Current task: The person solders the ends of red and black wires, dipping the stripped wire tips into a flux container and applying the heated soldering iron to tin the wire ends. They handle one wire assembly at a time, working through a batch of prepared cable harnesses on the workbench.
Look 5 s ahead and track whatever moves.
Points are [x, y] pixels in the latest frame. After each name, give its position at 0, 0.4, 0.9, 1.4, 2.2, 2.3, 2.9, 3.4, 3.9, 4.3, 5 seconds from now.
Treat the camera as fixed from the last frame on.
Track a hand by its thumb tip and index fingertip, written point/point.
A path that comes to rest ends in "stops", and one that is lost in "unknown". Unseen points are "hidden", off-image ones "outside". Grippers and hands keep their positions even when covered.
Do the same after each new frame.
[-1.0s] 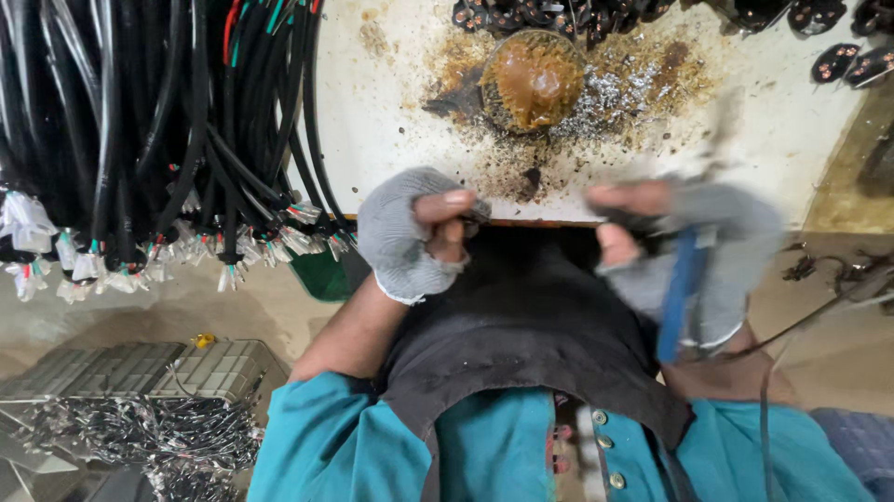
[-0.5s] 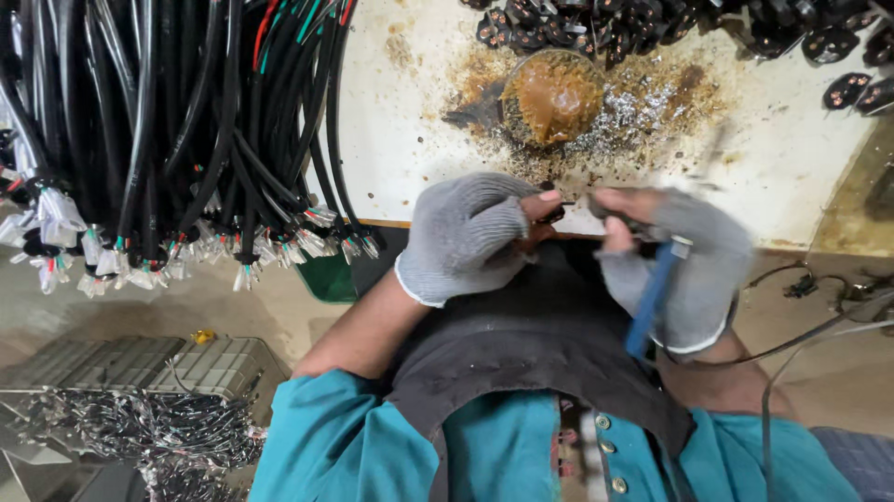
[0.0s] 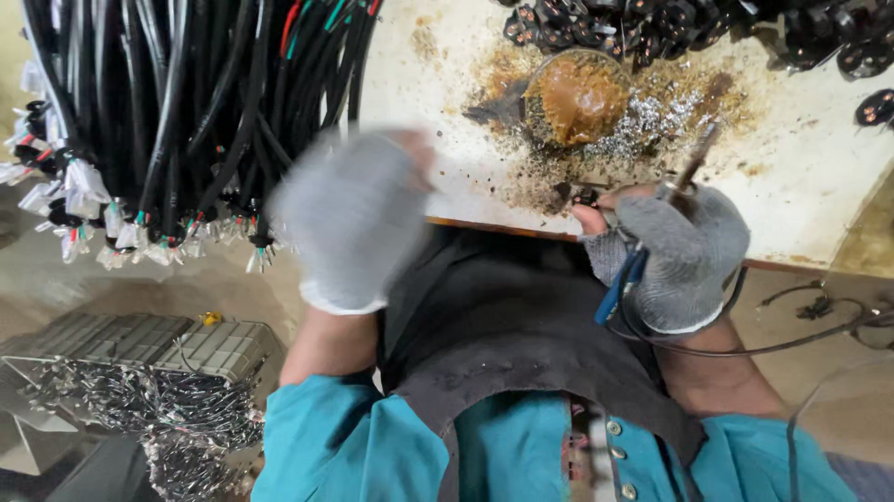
blue-handled soldering iron: [659, 223] [656, 229] [646, 267] [665, 264] [676, 251] [677, 251] [683, 229] [656, 226] [706, 258] [647, 291] [608, 293]
black cable with red, green and black wire ends: [356, 91] [369, 115] [540, 271] [534, 289] [527, 256] [527, 256] [468, 148] [487, 131] [533, 234] [542, 229] [545, 223]
left hand: [445, 168]/[435, 163] [384, 140]/[360, 134] [539, 306]/[533, 262] [546, 323]/[527, 279] [551, 265]/[547, 252] [550, 267]/[546, 252] [517, 147]/[497, 149] [538, 131]/[510, 123] [545, 241]/[533, 226] [557, 243]/[546, 217] [555, 238]/[548, 212]
right hand: [582, 218]/[619, 214] [575, 222]/[607, 228] [575, 272]/[577, 261] [582, 277]/[588, 268] [578, 269]/[593, 254] [584, 264]/[597, 250] [598, 213]/[632, 220] [577, 219]/[604, 216] [615, 274]/[630, 241] [598, 304]/[622, 256] [587, 302]/[587, 288]

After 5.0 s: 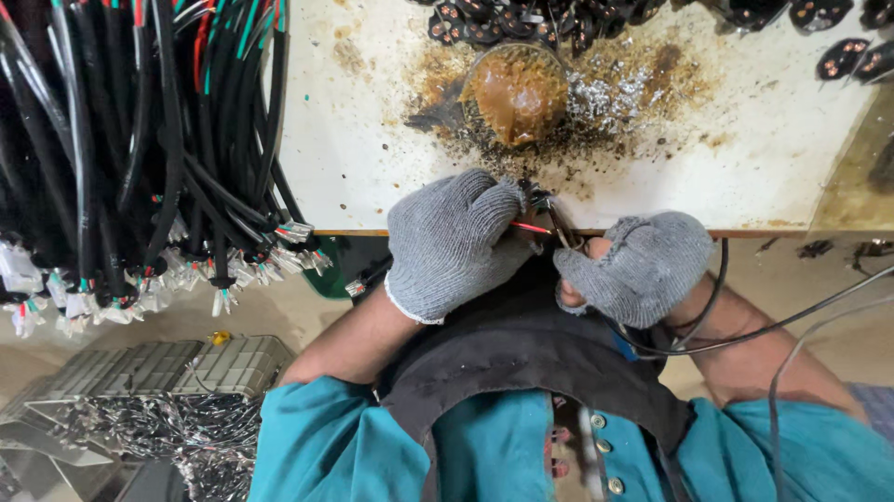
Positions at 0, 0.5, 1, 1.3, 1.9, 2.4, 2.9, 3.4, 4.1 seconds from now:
blue-handled soldering iron: [594, 276] [614, 285] [617, 291] [610, 288] [594, 280] [650, 263] [634, 225] [643, 228] [643, 243]
black cable with red, green and black wire ends: [513, 226] [514, 225] [515, 226] [516, 226] [517, 226] [518, 226] [522, 225] [525, 229] [524, 246]
left hand: [527, 236]/[515, 213] [528, 234]/[516, 212] [528, 236]/[517, 212] [530, 238]/[519, 211] [530, 239]/[519, 211] [532, 232]/[519, 210] [529, 229]/[517, 213] [537, 230]/[518, 214] [526, 267]/[523, 249]
right hand: [574, 288]/[572, 275] [573, 282]/[581, 260] [579, 284]/[588, 264] [580, 284]/[582, 261] [577, 287]/[570, 268] [592, 267]/[606, 235] [558, 211]/[568, 197] [548, 241]/[620, 213] [553, 253]/[566, 243]

